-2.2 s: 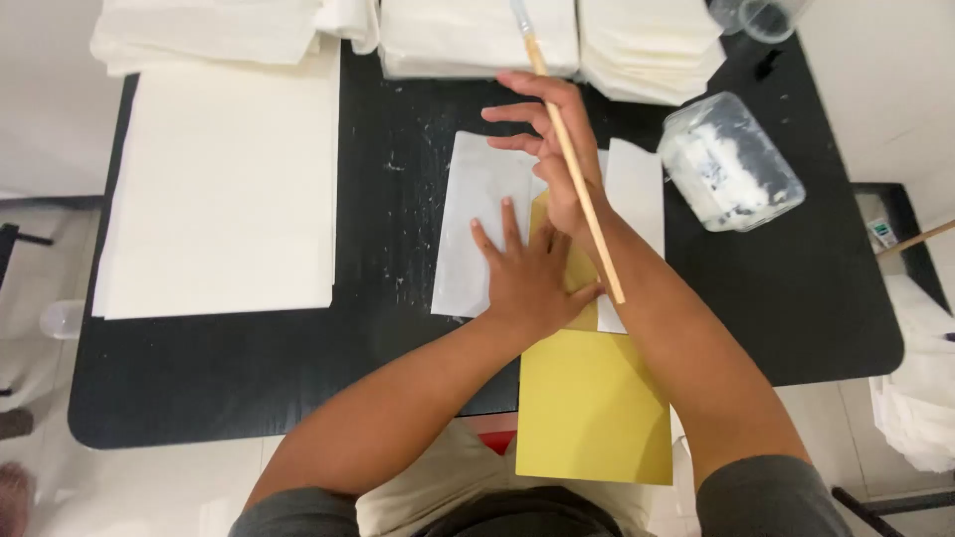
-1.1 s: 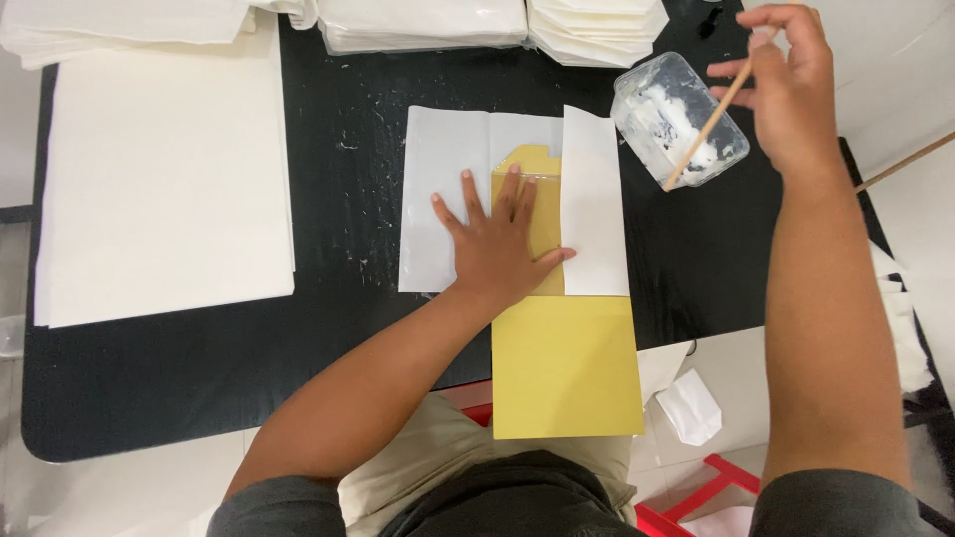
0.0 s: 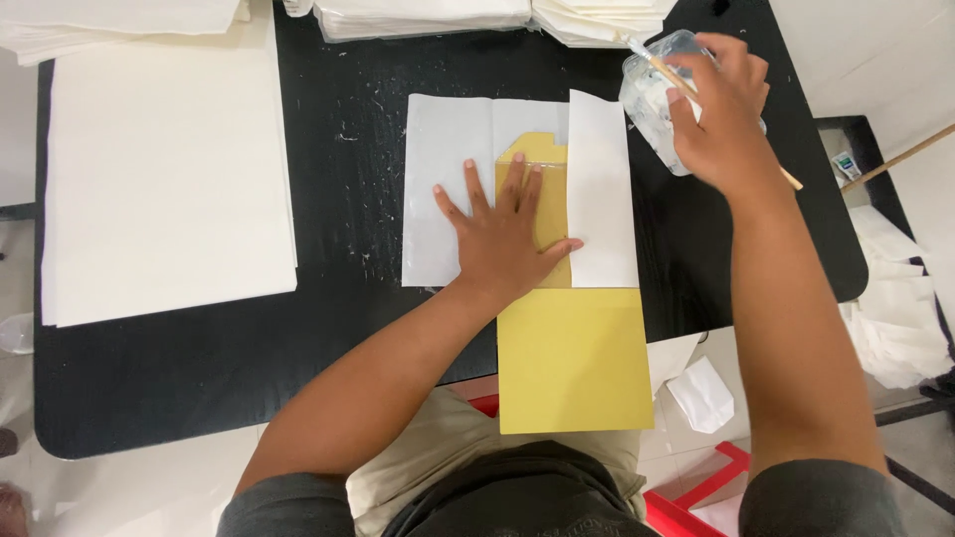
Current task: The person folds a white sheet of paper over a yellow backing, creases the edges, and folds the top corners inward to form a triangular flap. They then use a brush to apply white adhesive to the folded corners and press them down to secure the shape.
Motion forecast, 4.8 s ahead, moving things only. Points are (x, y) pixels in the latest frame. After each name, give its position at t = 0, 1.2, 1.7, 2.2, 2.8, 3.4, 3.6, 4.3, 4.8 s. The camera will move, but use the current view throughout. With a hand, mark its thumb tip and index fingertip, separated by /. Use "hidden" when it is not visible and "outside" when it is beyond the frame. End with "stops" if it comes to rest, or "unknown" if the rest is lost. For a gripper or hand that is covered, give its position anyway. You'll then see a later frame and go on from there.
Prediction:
wooden glue brush: (697, 100) (715, 114) stops
white paper sheet: (516, 182) (483, 193) (486, 186) (494, 195) (543, 205) (565, 189) (565, 190) (568, 193) (557, 201)
left hand: (579, 241)/(536, 166) (488, 111)/(467, 86) (474, 88)/(442, 80) (484, 256)/(469, 209) (528, 266)/(529, 212) (530, 269)/(544, 210) (537, 274)/(551, 213) (596, 298)/(571, 231) (595, 341)/(587, 283)
right hand: (679, 96)/(667, 67) (575, 179)/(583, 132) (575, 177)/(583, 130) (574, 179)/(582, 132) (581, 176)/(583, 134) (587, 175)/(587, 131) (589, 177)/(589, 128) (619, 174)/(619, 112) (604, 182)/(586, 141)

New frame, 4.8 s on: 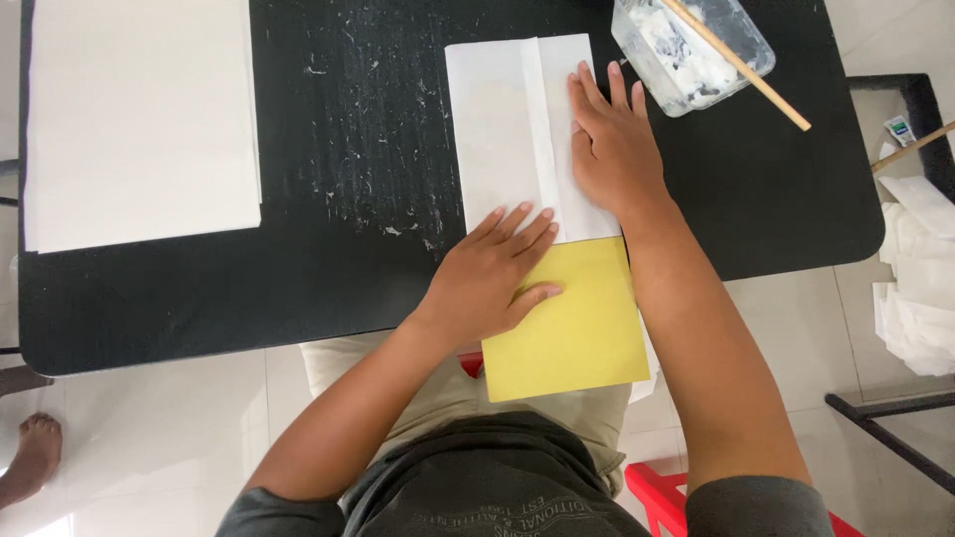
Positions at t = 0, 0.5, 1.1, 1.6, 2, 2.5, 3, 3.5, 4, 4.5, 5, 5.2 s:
white paper sheet: (530, 140) (535, 156) (529, 140) (536, 149) (525, 138) (484, 131) (492, 136) (487, 131) (488, 128) (474, 109) (462, 99) (465, 100)
yellow cardboard template: (552, 254) (544, 259) (558, 257) (546, 257) (546, 257) (509, 241) (507, 244) (512, 248) (511, 242) (493, 220) (493, 212) (495, 212)
left hand: (560, 290)/(556, 228) (543, 126)/(544, 73) (563, 304)/(571, 230) (538, 120)/(536, 64) (550, 250)/(563, 185) (493, 276)/(504, 219) (502, 83)/(501, 35) (511, 252)/(523, 198) (458, 138)/(459, 123) (442, 90)/(429, 61) (426, 76)/(404, 47) (428, 75)/(404, 50)
right hand: (586, 121)/(570, 76) (581, 122)/(567, 77) (585, 122)/(567, 77) (583, 124)/(568, 77) (578, 123)/(567, 77) (518, 91)/(507, 40) (528, 83)/(515, 42) (528, 84)/(514, 44) (522, 86)/(512, 52) (499, 69)/(486, 58) (481, 61)/(487, 31) (482, 63)/(488, 35)

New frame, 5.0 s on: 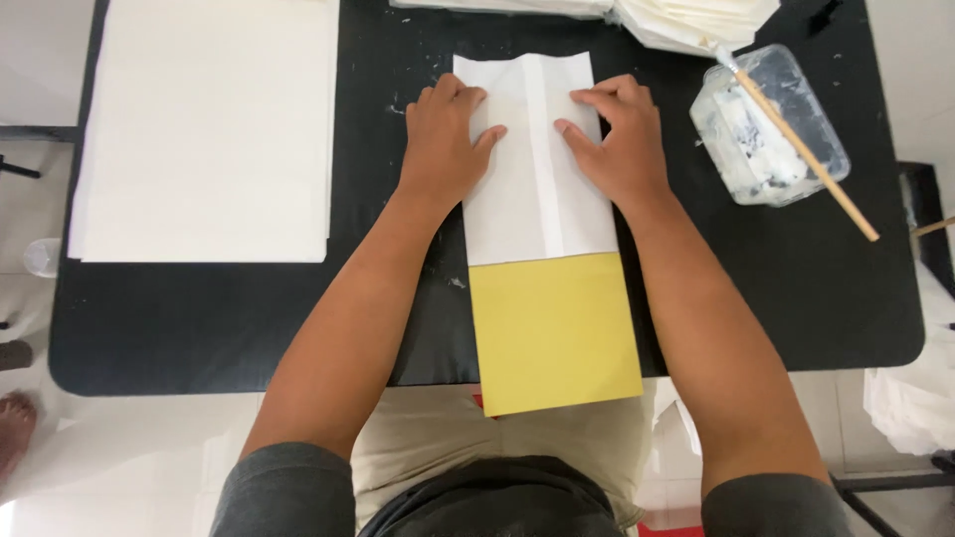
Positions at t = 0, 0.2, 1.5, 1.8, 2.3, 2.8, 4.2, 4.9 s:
white paper sheet: (533, 157) (535, 157) (538, 166) (538, 173) (540, 174) (541, 175) (543, 178) (553, 184)
left hand: (501, 129)/(482, 97) (502, 128)/(481, 100) (503, 130)/(515, 106) (501, 173)/(518, 144) (527, 179)/(553, 119) (534, 153)/(529, 154) (507, 122)/(531, 140) (545, 186)/(529, 155)
right hand: (560, 124)/(570, 97) (561, 127)/(570, 100) (564, 128)/(564, 106) (583, 154)/(549, 123) (578, 169)/(565, 100) (578, 169)/(571, 97) (596, 171)/(572, 105) (590, 172)/(571, 105)

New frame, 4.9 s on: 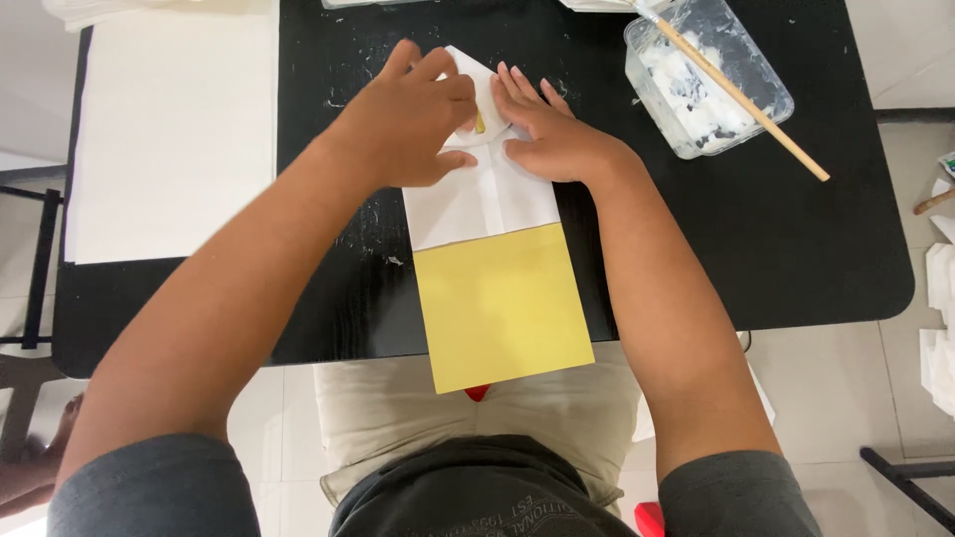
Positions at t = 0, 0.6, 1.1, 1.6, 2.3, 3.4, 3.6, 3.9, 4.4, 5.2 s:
white paper sheet: (482, 155) (484, 154) (473, 149) (471, 145) (474, 148) (467, 144) (466, 142) (470, 150) stops
left hand: (471, 158)/(454, 130) (494, 192)/(477, 148) (468, 150)/(471, 147) (485, 167)/(485, 148) (499, 203)/(466, 111) (510, 242)/(485, 154) (497, 227)/(476, 145) (461, 142)/(459, 104) (489, 174)/(485, 66) (484, 182)/(488, 72)
right hand: (515, 139)/(491, 76) (516, 136)/(490, 75) (479, 121)/(483, 85) (483, 106)/(482, 85) (479, 114)/(481, 79) (469, 145)/(481, 80) (471, 147)/(480, 79) (459, 160)/(483, 80) (476, 164)/(481, 80) (477, 137)/(500, 61)

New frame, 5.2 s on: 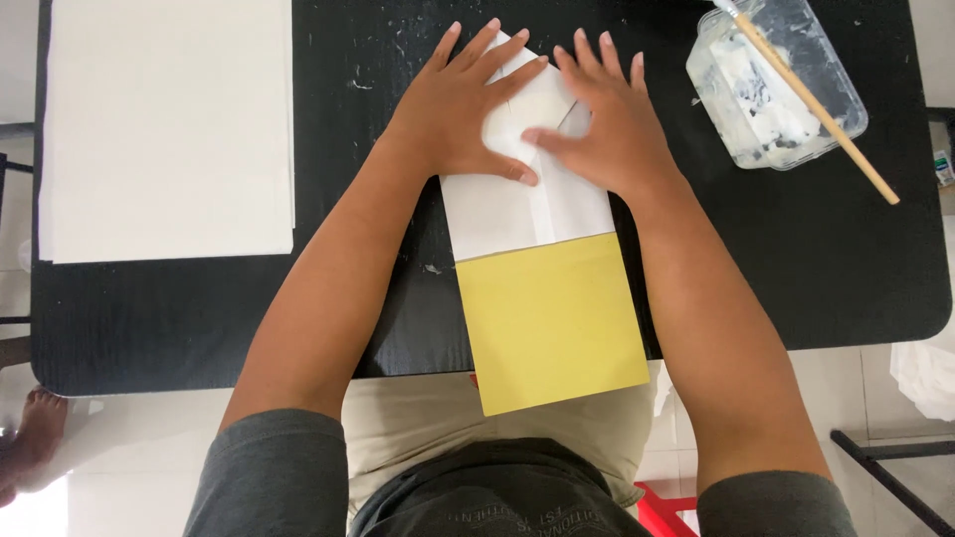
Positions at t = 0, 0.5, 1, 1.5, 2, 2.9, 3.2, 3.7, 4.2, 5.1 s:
white paper sheet: (519, 152) (518, 144) (518, 143) (521, 144) (521, 145) (521, 151) (521, 152) (525, 176) (525, 178) (521, 169)
yellow cardboard template: (537, 258) (537, 258) (538, 257) (538, 254) (538, 254) (538, 255) (537, 255) (546, 283) stops
left hand: (534, 186)/(543, 60) (538, 189)/(543, 49) (537, 184)/(541, 56) (522, 221)/(527, 150) (476, 154)/(515, 82) (497, 153)/(508, 97) (497, 155)/(509, 97) (511, 155)/(524, 143) (502, 150)/(488, 132) (504, 141)/(453, 62)
right hand: (526, 133)/(556, 47) (516, 152)/(548, 49) (517, 147)/(543, 59) (520, 155)/(544, 60) (551, 150)/(535, 66) (524, 156)/(514, 139) (519, 161)/(514, 157) (512, 141)/(512, 134) (505, 126)/(514, 96) (519, 149)/(539, 82)

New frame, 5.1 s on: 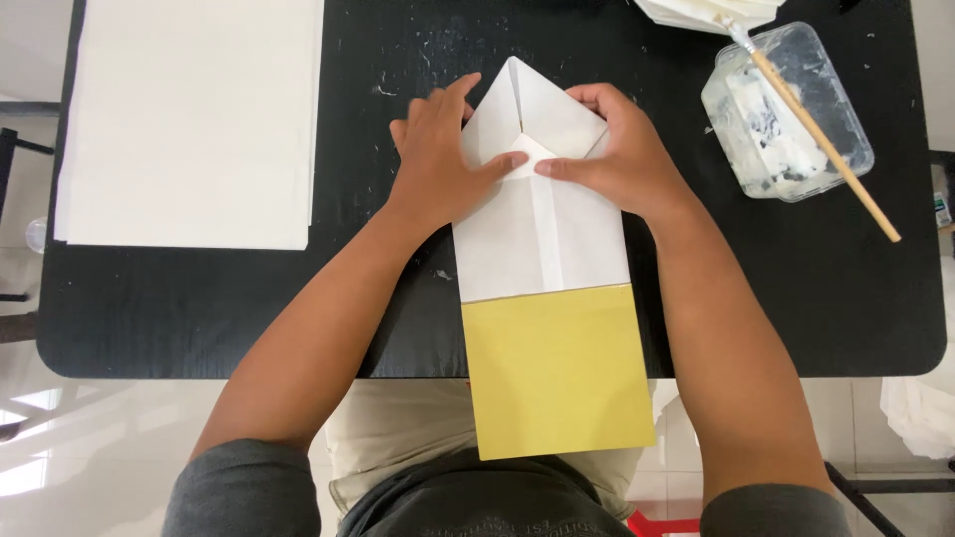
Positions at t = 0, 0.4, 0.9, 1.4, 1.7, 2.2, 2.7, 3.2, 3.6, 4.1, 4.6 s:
white paper sheet: (537, 186) (531, 161) (543, 152) (541, 150) (550, 160) (548, 155) (551, 156) (549, 204) (512, 240) (523, 235) (536, 221)
yellow cardboard template: (548, 301) (538, 286) (540, 285) (541, 283) (548, 293) (552, 285) (555, 286) (576, 322) (568, 350) (568, 344) (570, 332)
left hand: (522, 158)/(479, 79) (525, 127)/(471, 50) (524, 125)/(490, 126) (519, 123)/(482, 127) (531, 135)/(481, 143) (524, 127)/(482, 136) (525, 131)/(474, 139) (531, 149)/(518, 155) (518, 137)/(517, 135) (511, 138)/(477, 160) (501, 133)/(502, 122)
right hand: (538, 167)/(561, 104) (543, 130)/(611, 23) (555, 110)/(619, 25) (561, 115)/(605, 28) (558, 110)/(598, 63) (556, 132)/(597, 41) (568, 140)/(606, 27) (531, 154)/(565, 68) (489, 201)/(505, 105) (500, 189)/(522, 93) (518, 167)/(549, 72)

